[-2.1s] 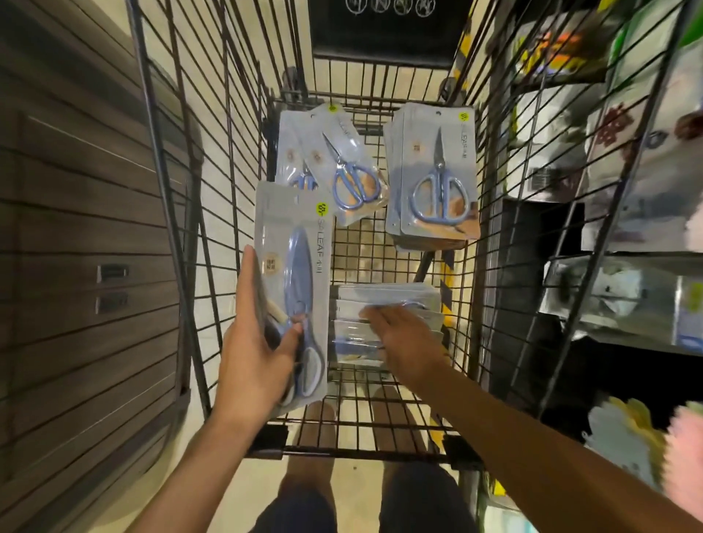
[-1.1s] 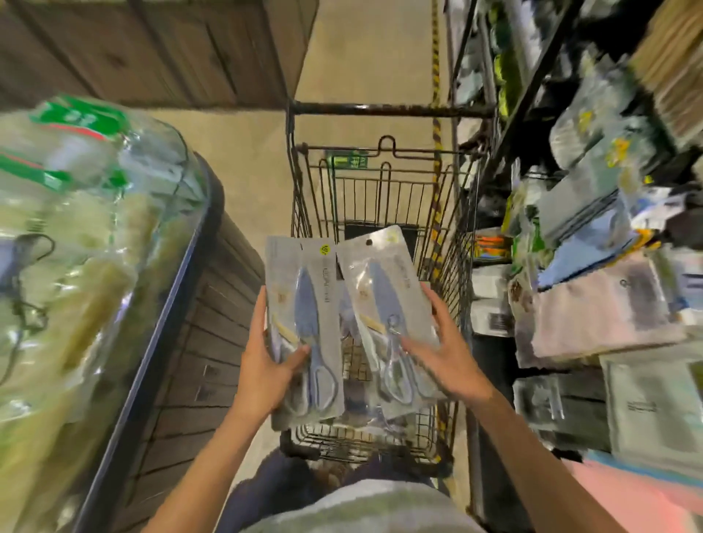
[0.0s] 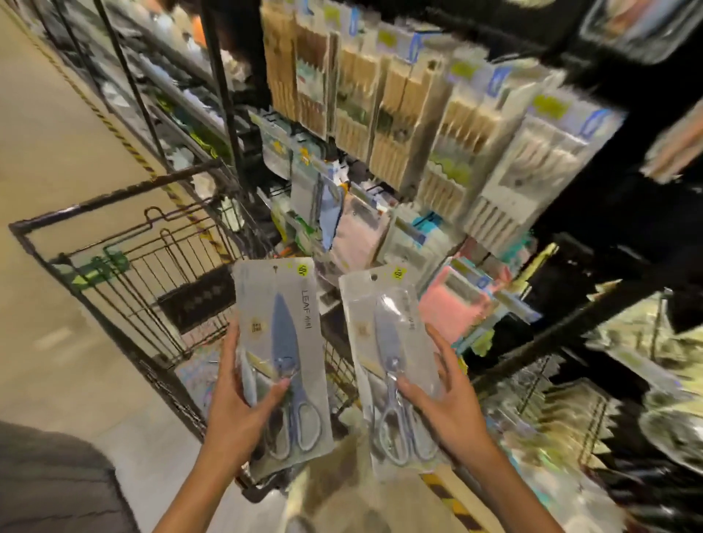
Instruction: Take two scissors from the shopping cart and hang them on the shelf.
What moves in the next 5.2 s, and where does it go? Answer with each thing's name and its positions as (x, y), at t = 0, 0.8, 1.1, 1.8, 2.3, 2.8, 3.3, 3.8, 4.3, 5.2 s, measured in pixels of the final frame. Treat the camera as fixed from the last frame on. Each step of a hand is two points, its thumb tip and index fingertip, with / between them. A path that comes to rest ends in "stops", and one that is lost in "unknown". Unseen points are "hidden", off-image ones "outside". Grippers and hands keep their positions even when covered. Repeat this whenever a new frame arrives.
packaged blue kitchen scissors: (283, 363) outside outside outside outside outside outside outside outside outside
packaged blue kitchen scissors: (392, 368) outside outside outside outside outside outside outside outside outside
left hand: (288, 379)/(232, 317) outside outside outside outside outside outside outside outside outside
right hand: (399, 378)/(422, 326) outside outside outside outside outside outside outside outside outside

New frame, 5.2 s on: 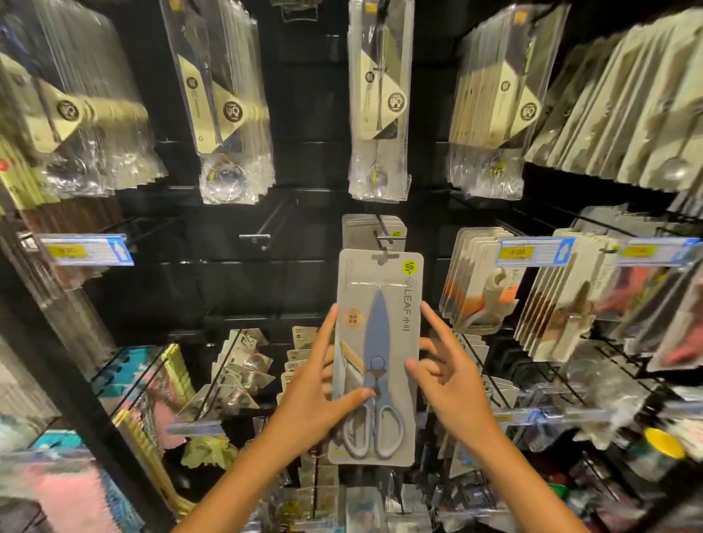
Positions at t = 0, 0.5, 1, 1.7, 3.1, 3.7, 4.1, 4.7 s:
packaged blue kitchen scissors: (377, 356) (385, 348) (382, 316) (378, 282) hidden hidden hidden hidden
left hand: (374, 390)/(334, 304) (380, 375)/(343, 292) (376, 351)/(348, 287) (355, 346)/(335, 294) outside outside outside outside
right hand: (409, 359)/(426, 304) (420, 344)/(431, 297) (393, 340)/(420, 284) (394, 346)/(402, 304) outside outside outside outside

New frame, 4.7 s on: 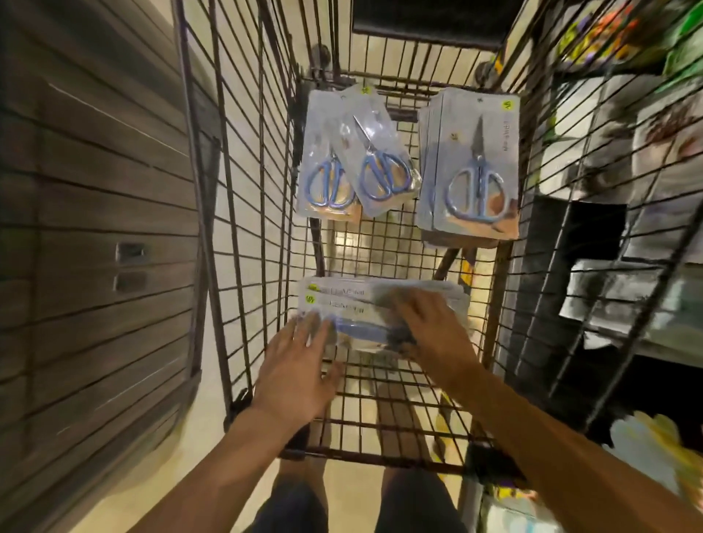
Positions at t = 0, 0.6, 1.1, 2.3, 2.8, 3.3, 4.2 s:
packaged blue kitchen scissors: (379, 319) (377, 308) (389, 280) (334, 281) hidden hidden hidden
packaged blue kitchen scissors: hidden (465, 302) (465, 302) (407, 320) hidden hidden hidden
left hand: (344, 354)/(329, 316) (342, 360)/(341, 309) (394, 321)/(356, 251) (340, 322)/(293, 237) unknown
right hand: (397, 351)/(392, 303) (426, 334)/(412, 312) (406, 318)/(416, 282) (410, 347)/(413, 314) outside unknown

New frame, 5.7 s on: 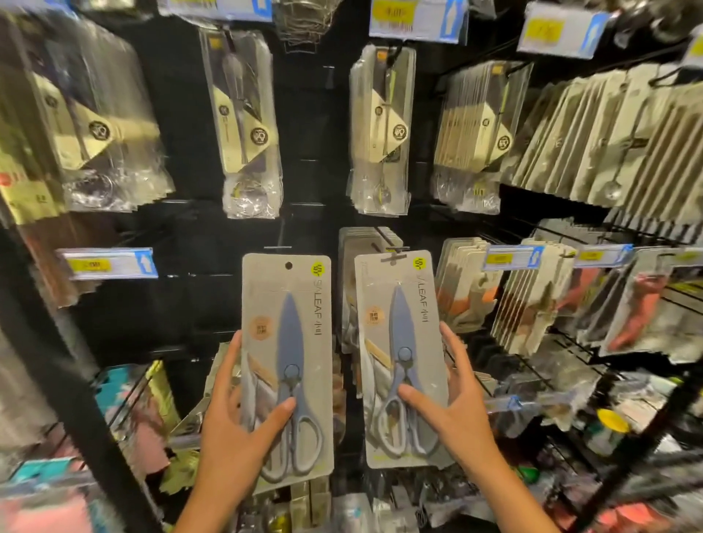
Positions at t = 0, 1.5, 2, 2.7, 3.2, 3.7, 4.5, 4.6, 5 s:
packaged blue kitchen scissors: (288, 368) (299, 318) (302, 316) (360, 346) (390, 346) (382, 321) (375, 283) (375, 283) hidden
packaged blue kitchen scissors: (402, 357) (376, 296) (382, 238) (382, 238) (382, 238) (382, 238) hidden hidden hidden
left hand: (298, 403)/(242, 330) (312, 357)/(259, 290) (315, 354)/(261, 287) (372, 380)/(320, 309) (399, 372)/(354, 297) (385, 340)/(350, 286) (311, 393)/(303, 349) (293, 422)/(282, 383) outside
right hand: (401, 388)/(438, 324) (365, 318)/(398, 279) (371, 325)/(396, 289) (391, 352)/(401, 300) (420, 342)/(431, 298) (399, 335)/(414, 284) (360, 375)/(347, 351) (342, 393)/(324, 369) outside

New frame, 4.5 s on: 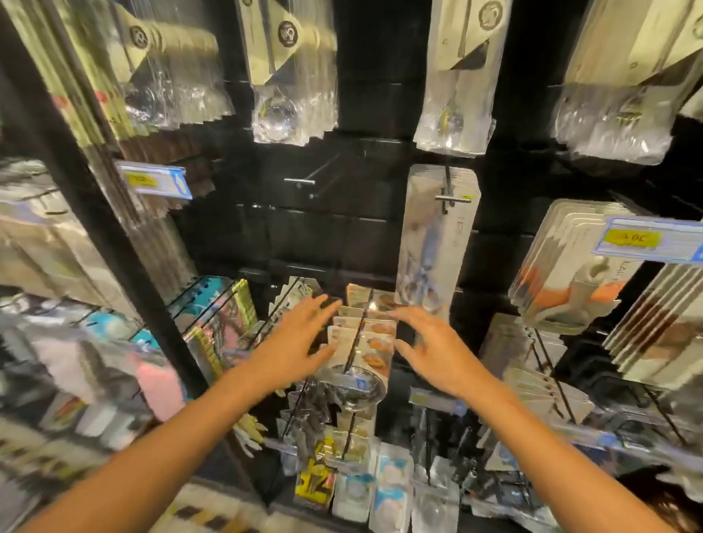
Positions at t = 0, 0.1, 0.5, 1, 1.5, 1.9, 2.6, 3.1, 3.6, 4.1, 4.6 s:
left hand: (335, 347)/(338, 301) (309, 370)/(311, 329) outside outside outside outside outside outside outside outside outside
right hand: (392, 345)/(385, 315) (367, 357)/(355, 328) outside/(124, 496) outside outside outside outside outside outside outside outside

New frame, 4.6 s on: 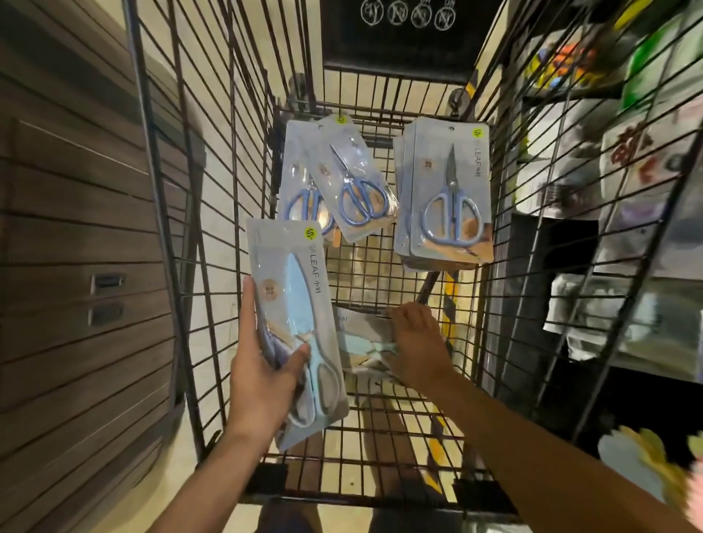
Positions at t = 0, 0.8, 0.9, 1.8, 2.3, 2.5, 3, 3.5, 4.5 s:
packaged mint kitchen scissors: (299, 330) (263, 323) (193, 359) hidden hidden hidden hidden hidden hidden
packaged mint kitchen scissors: (368, 344) (457, 340) (670, 462) hidden hidden hidden hidden hidden hidden
left hand: (306, 348)/(248, 279) (283, 384)/(99, 209) unknown
right hand: (382, 359)/(387, 312) (449, 371)/(496, 258) (558, 434)/outside unknown

